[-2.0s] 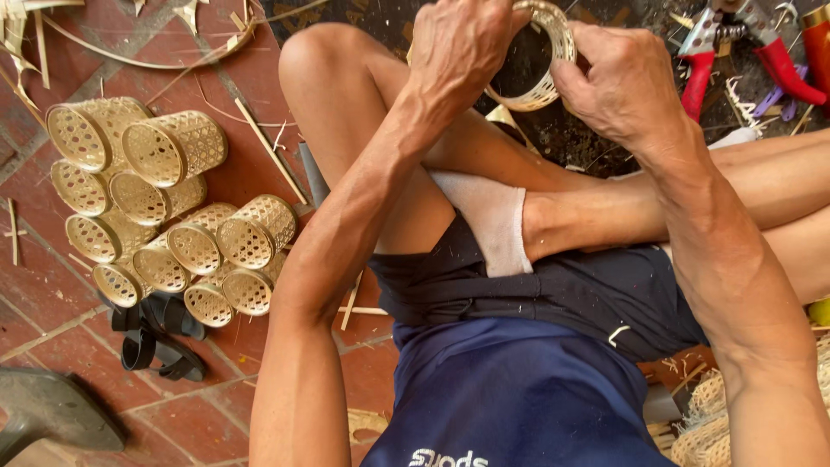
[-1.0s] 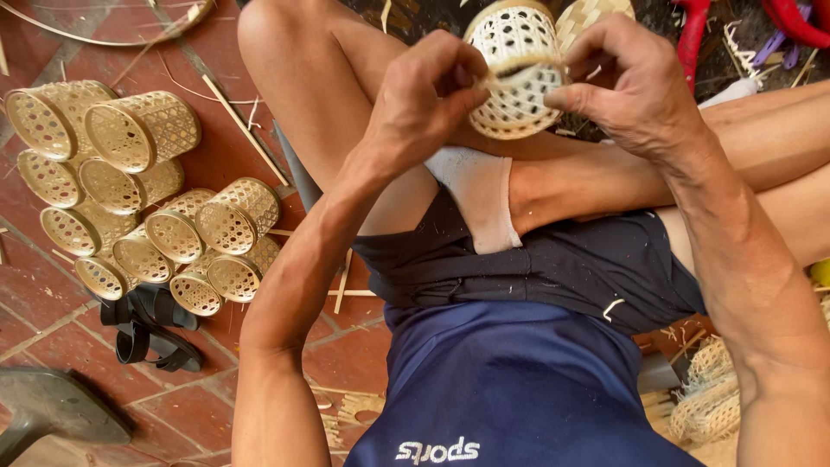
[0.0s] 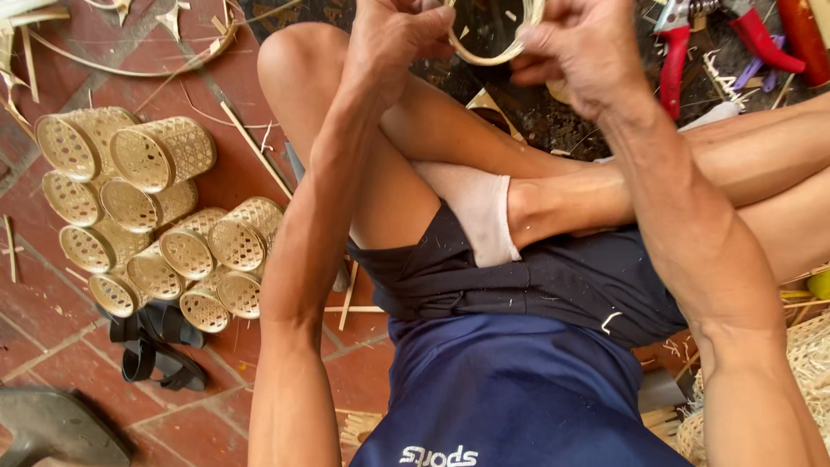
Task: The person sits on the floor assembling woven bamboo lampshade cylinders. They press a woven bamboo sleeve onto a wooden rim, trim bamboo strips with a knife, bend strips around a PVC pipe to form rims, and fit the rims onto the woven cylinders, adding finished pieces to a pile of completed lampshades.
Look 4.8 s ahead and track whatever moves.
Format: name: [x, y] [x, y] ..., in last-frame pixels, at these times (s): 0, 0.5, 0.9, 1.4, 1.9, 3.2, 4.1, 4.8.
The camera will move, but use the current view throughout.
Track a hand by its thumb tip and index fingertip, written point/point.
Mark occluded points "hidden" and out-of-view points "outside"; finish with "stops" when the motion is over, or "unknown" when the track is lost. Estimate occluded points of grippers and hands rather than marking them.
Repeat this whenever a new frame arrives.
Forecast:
open-weave bamboo cylinder: [493, 19] [497, 22] [508, 24] [510, 25] [512, 18] [514, 38] [533, 7] [533, 7]
woven bamboo disc: [560, 88] [580, 71] outside [510, 15] [510, 16] [514, 35] [537, 5] [537, 5]
gray PVC pipe: [296, 166] [296, 166] [296, 166] [296, 166] [296, 166] [296, 166] [296, 166] [293, 209]
left hand: [453, 11]/[448, 6] [455, 28]/outside [465, 19]/outside [468, 27]/outside [482, 40]/outside [489, 30]/outside [268, 27]/[267, 19] [286, 129]/[269, 116]
right hand: [522, 28]/[524, 20] [582, 76]/[618, 47] outside [552, 26]/[562, 24] [527, 23]/outside [530, 29]/outside outside outside

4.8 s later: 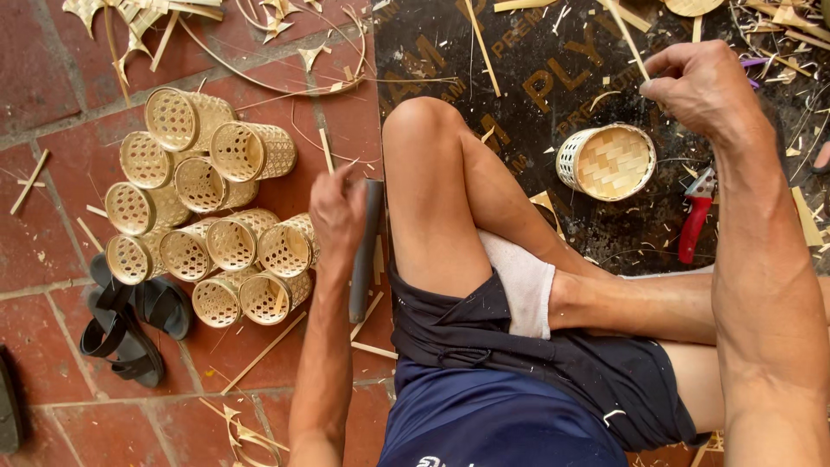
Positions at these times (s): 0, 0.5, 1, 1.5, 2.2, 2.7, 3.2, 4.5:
gray PVC pipe: [364, 250] [360, 249] [502, 270] [547, 292] [536, 303] [547, 335] [473, 279] [539, 320]
thin bamboo strip: [626, 39] [601, 39] [737, 169] [696, 307] [642, 411] [642, 302] hidden hidden
thin bamboo strip: [482, 47] [482, 47] [482, 47] [482, 47] [482, 47] [482, 47] [482, 47] [644, 367]
left hand: [362, 178]/[352, 162] [361, 211]/[351, 198] [498, 231]/[501, 193] [547, 266]/[554, 231] [508, 286]/[541, 304] [511, 336]/[547, 331] [446, 235]/[485, 229] [520, 305]/[555, 318]
right hand: [643, 86]/[640, 72] [651, 92]/[651, 86] [668, 201]/[657, 201] [623, 291]/[626, 288] [744, 434]/[695, 422] [705, 279]/[688, 286] unknown

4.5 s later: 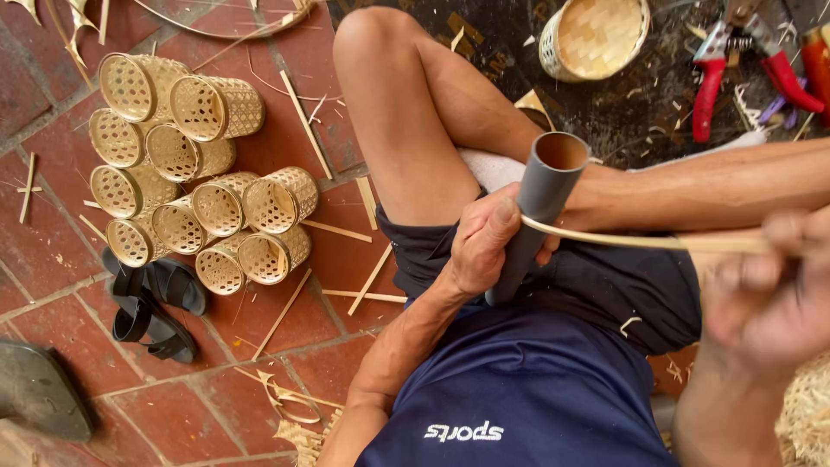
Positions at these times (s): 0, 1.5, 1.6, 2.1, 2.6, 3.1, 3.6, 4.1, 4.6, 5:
gray PVC pipe: [534, 218] [456, 215] [386, 197] [300, 130] [360, 144] stops
flat pale bamboo strip: hidden hidden hidden outside outside [612, 118] outside [606, 12] [597, 22] [612, 47]
knife with red wooden handle: [813, 39] [813, 39] [813, 39] [813, 39] [813, 39] [813, 39] outside [692, 109] [643, 115] [666, 120]
left hand: [506, 200]/[552, 213] [400, 161]/[429, 158] [310, 150]/[340, 136] [279, 126]/[293, 135] [241, 101]/[239, 101] [649, 50]/outside outside [605, 23]/outside [604, 32]/outside [599, 38]/outside
right hand: [802, 254]/[788, 251] outside outside outside outside [668, 197]/[646, 201] outside [739, 80]/[659, 14] [657, 96]/[624, 28] [648, 90]/outside

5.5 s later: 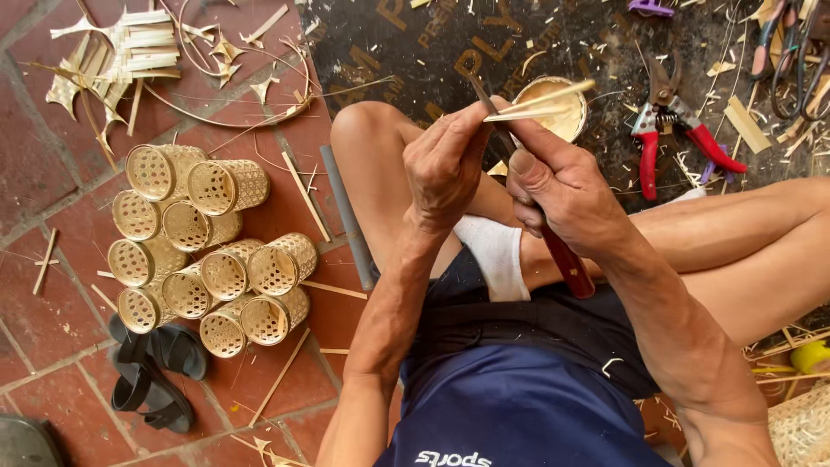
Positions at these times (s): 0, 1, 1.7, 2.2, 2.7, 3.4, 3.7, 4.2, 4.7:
gray PVC pipe: [346, 217] [346, 217] [341, 201] [482, 156] [593, 227] [503, 178] [535, 211] [534, 205] [613, 341]
flat pale bamboo strip: [529, 114] [461, 96] [582, 102] [630, 188] [643, 248] [583, 189] [600, 225] [573, 256] [577, 327]
long split bamboo sliver: [551, 95] [413, 80] stops
knife with red wooden handle: [532, 195] [726, 96] stops
left hand: [490, 121]/[486, 103] [443, 16]/[456, 36] [338, 182]/[331, 181] [468, 176]/[496, 163] [539, 245]/[573, 255] [475, 168]/[501, 199] [505, 229]/[518, 199] [512, 195]/[537, 165] [565, 306]/[596, 291]
right hand: [515, 153]/[495, 93] [624, 40]/[621, 30] [727, 106]/[703, 113] [798, 227]/[750, 227] [780, 201]/[760, 198] [671, 250]/[673, 249] [654, 119]/[610, 133] [588, 309]/[603, 279] [609, 283]/[611, 273]

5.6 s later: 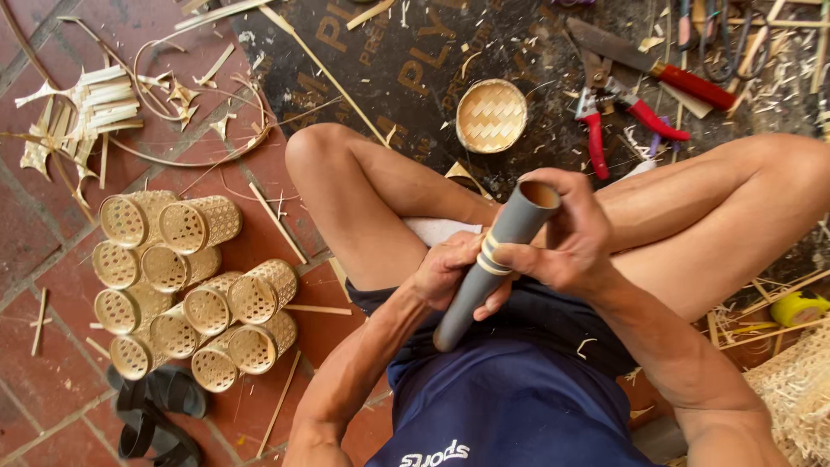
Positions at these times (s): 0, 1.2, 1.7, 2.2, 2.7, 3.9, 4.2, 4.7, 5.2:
open-weave bamboo cylinder: [492, 115] [492, 115] [492, 115] [492, 115] [492, 115] [492, 115] [492, 115] [493, 133] [493, 137]
woven bamboo disc: [492, 117] [492, 117] [492, 117] [492, 117] [492, 117] [492, 117] [492, 117] [495, 136] [494, 140]
gray PVC pipe: [493, 266] [316, 249] [321, 260] stops
flat pale bamboo strip: [493, 256] [430, 140] [502, 120] [506, 51] [512, 41] [517, 101] [517, 119] [493, 117] [493, 119]
red-handled pruning shears: [602, 100] [602, 100] [602, 100] [624, 77] [572, 173] [594, 120] stops
left hand: [477, 236]/[510, 266] [311, 224]/[299, 221] [455, 170]/[466, 165] [471, 112]/[479, 95] [503, 142]/[500, 127] [470, 173]/[478, 158] [476, 197]/[488, 178] [483, 195]/[493, 165] [483, 186]/[490, 163]
right hand: [504, 246]/[533, 178] [431, 190]/[435, 185] [546, 161]/[537, 147] [614, 111]/[623, 84] [562, 186]/[567, 120] [587, 135]/[585, 92] [556, 191]/[545, 163] [520, 185]/[512, 176] [519, 183]/[513, 174]

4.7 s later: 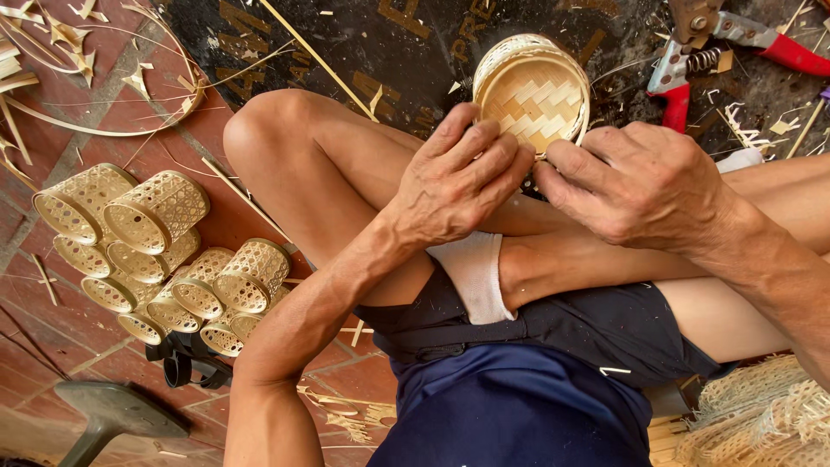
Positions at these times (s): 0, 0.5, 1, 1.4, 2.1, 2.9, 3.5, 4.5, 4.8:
open-weave bamboo cylinder: [530, 93] [530, 95] [539, 105] [537, 98] [542, 99] [539, 86] [539, 80] [544, 75] [542, 84]
woven bamboo disc: [533, 105] [532, 107] [541, 115] [539, 105] [545, 104] [541, 91] [544, 83] [548, 77] [546, 86]
flat pale bamboo strip: [534, 57] [532, 58] [552, 69] [543, 60] [544, 52] [528, 40] hidden hidden hidden
left hand: [507, 186]/[526, 146] [507, 167]/[521, 140] [505, 172]/[521, 155] [500, 174]/[512, 165] [501, 181]/[523, 149] [520, 134]/[516, 132] [516, 139]/[520, 128] [522, 136]/[526, 116] [506, 150]/[518, 121]
right hand: [563, 175]/[552, 163] [561, 168]/[554, 156] [555, 184]/[553, 166] [520, 155]/[526, 128] [575, 163]/[576, 161] [551, 130]/[573, 143] [557, 120]/[572, 132] [570, 115]/[575, 124] [561, 129]/[563, 127]

